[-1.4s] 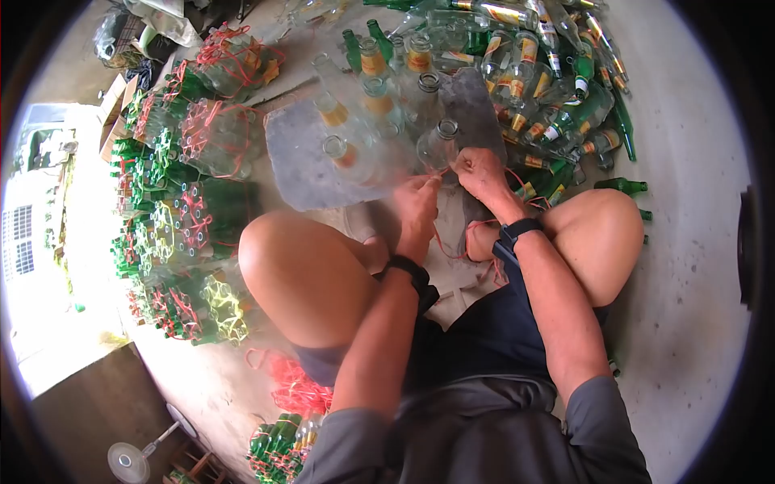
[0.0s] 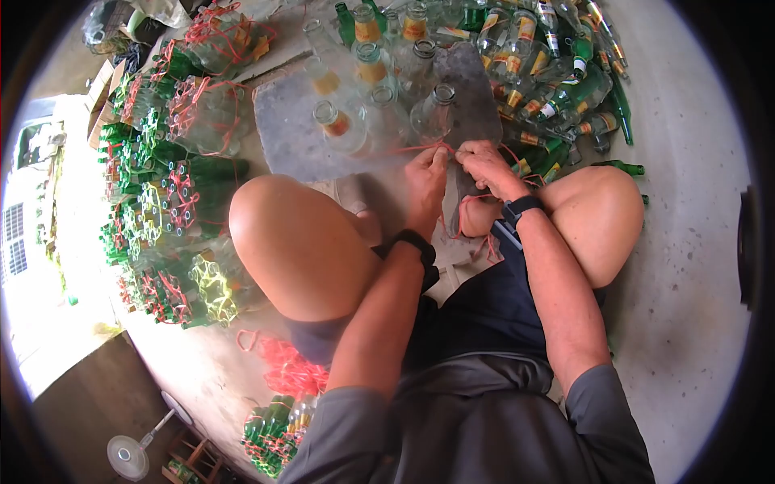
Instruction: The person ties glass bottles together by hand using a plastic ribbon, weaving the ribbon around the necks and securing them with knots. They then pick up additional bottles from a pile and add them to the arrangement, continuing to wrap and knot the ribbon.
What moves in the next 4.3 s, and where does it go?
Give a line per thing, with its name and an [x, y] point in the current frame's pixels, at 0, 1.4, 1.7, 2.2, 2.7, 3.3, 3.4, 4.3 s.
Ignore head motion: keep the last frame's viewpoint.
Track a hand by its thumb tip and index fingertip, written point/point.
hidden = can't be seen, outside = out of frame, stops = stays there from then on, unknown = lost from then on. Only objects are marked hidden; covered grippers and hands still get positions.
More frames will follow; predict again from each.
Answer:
left hand: [444, 147]/[450, 153] [436, 155]/[447, 160] [435, 153]/[446, 158] [431, 148]/[438, 155] [439, 152]/[435, 148] [440, 147]/[438, 144] [439, 146]/[438, 143] [436, 146]/[440, 150]
right hand: [460, 151]/[459, 160] [441, 140]/[441, 148] stops

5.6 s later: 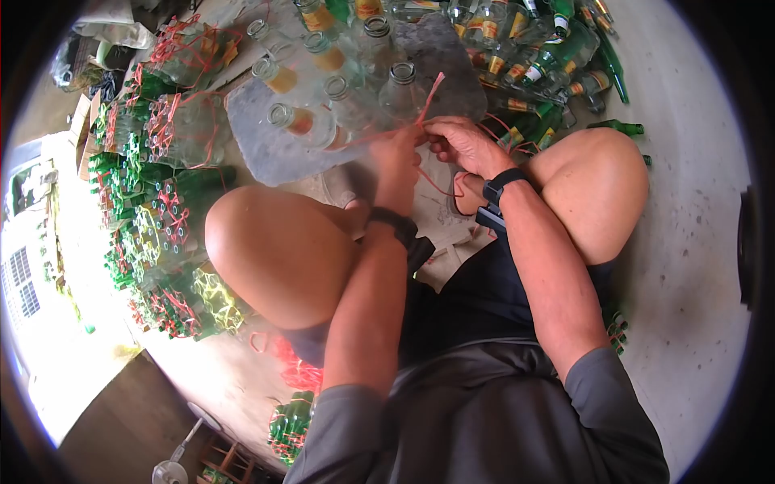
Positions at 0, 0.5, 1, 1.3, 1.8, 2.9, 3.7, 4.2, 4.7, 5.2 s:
left hand: [416, 123]/[416, 123] [416, 128]/[416, 125] [413, 127]/[415, 125] [412, 126]/[416, 126] [414, 127]/[417, 125] [407, 128]/[413, 134] [401, 124]/[407, 130] [408, 137]/[416, 139] [408, 148]/[417, 153] [396, 164]/[399, 156]
right hand: [426, 121]/[420, 125] [422, 122]/[422, 126] [424, 125]/[429, 127] [422, 125]/[429, 126] [421, 123]/[423, 127] [424, 110]/[431, 116] [419, 105]/[416, 115] [427, 130]/[419, 138] [431, 137]/[425, 142] [443, 75]/[445, 78]

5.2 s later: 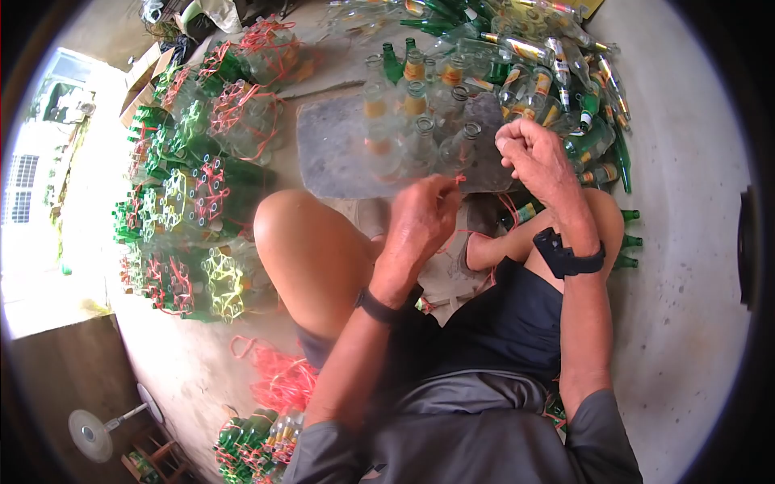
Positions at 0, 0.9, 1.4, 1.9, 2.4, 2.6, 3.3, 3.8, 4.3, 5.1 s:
left hand: [453, 192]/[455, 188] [438, 137]/[422, 124] [435, 142]/[422, 129] [435, 149]/[424, 137] [435, 154]/[426, 136] [435, 154]/[426, 137] [434, 158]/[426, 140] [434, 157]/[425, 139] [435, 158]/[427, 140] [429, 161]/[426, 147]
right hand: [502, 137]/[501, 140] [417, 66]/[414, 45] [417, 67]/[418, 52] [417, 66]/[415, 52] [413, 61]/[415, 47] [414, 60]/[414, 46] [418, 61]/[420, 42] [418, 102]/[420, 81] [421, 90]/[416, 76] [415, 82]/[412, 69]

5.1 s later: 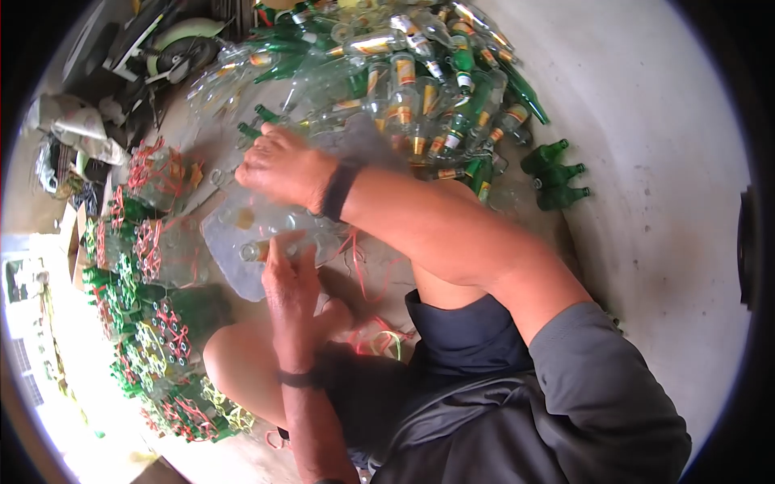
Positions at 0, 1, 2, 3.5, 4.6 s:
clear unlabeled glass bottle: hidden hidden [503, 119] [254, 216] [264, 210]
right hand: [256, 179]/[247, 169] [531, 173]/[542, 163] [563, 84]/[574, 90] [223, 186]/[247, 160] [249, 214]/[260, 188]

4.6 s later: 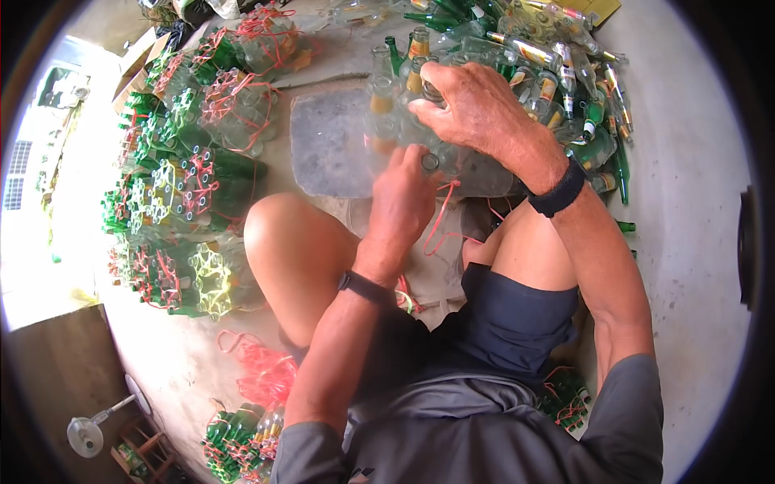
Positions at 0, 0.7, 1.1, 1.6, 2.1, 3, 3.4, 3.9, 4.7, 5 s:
red plastic ribbon: [452, 188] [452, 188] [452, 188] [452, 188] [449, 198] [463, 185] [475, 169] [472, 148] [466, 133] [476, 130]
clear unlabeled glass bottle: [425, 106] [417, 119] [425, 125] stops
left hand: [436, 170]/[427, 154] [434, 168]/[425, 144] [436, 169]/[424, 143] [435, 170]/[424, 143] [437, 169]/[423, 142] [437, 199]/[431, 180] [472, 186]/[452, 142] [471, 149]/[462, 126] stops
right hand: [420, 98]/[444, 86] [419, 121]/[432, 103] [444, 113]/[446, 94] [482, 167]/[491, 163] [446, 201]/[451, 200] [487, 169]/[492, 177] [488, 154]/[497, 162] [478, 131]/[487, 139] [473, 108]/[484, 114] [481, 112]/[493, 119]

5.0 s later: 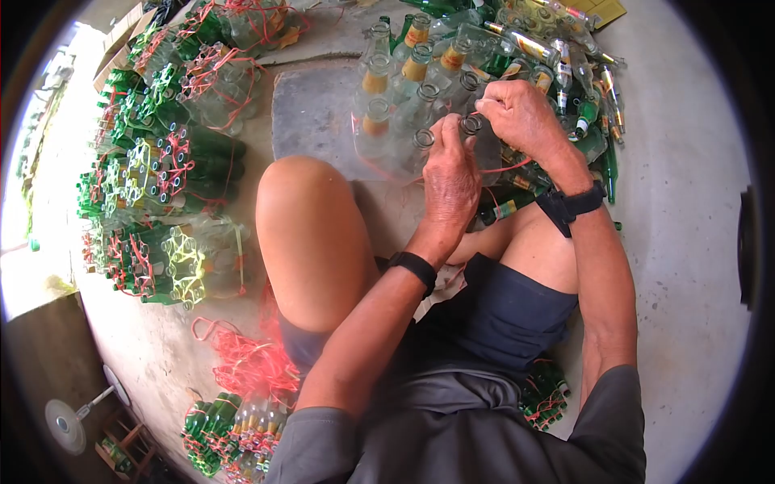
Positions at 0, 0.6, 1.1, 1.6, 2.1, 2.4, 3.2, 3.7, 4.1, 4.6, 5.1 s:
red plastic ribbon: [475, 116] [481, 134] [479, 142] [481, 153] [476, 156] [487, 166] [456, 123] [403, 104] [431, 100] [353, 76] [357, 78]
left hand: [470, 137]/[461, 112] [469, 137]/[457, 112] [468, 139]/[453, 110] [470, 172]/[474, 139] [472, 179]/[479, 165] [468, 167]/[465, 161] [428, 157]/[442, 161] [396, 153]/[411, 156] [391, 150]/[406, 155] [377, 149]/[392, 150] [372, 141]/[387, 142]
right hand: [482, 98]/[493, 106] [490, 135]/[495, 140] [493, 161]/[495, 162] [492, 186]/[490, 183] [499, 183]/[505, 183] [523, 162]/[537, 161] [562, 80]/[572, 93] [468, 36]/[485, 42] [528, 30]/[550, 37] outside [388, 13]/[400, 13]

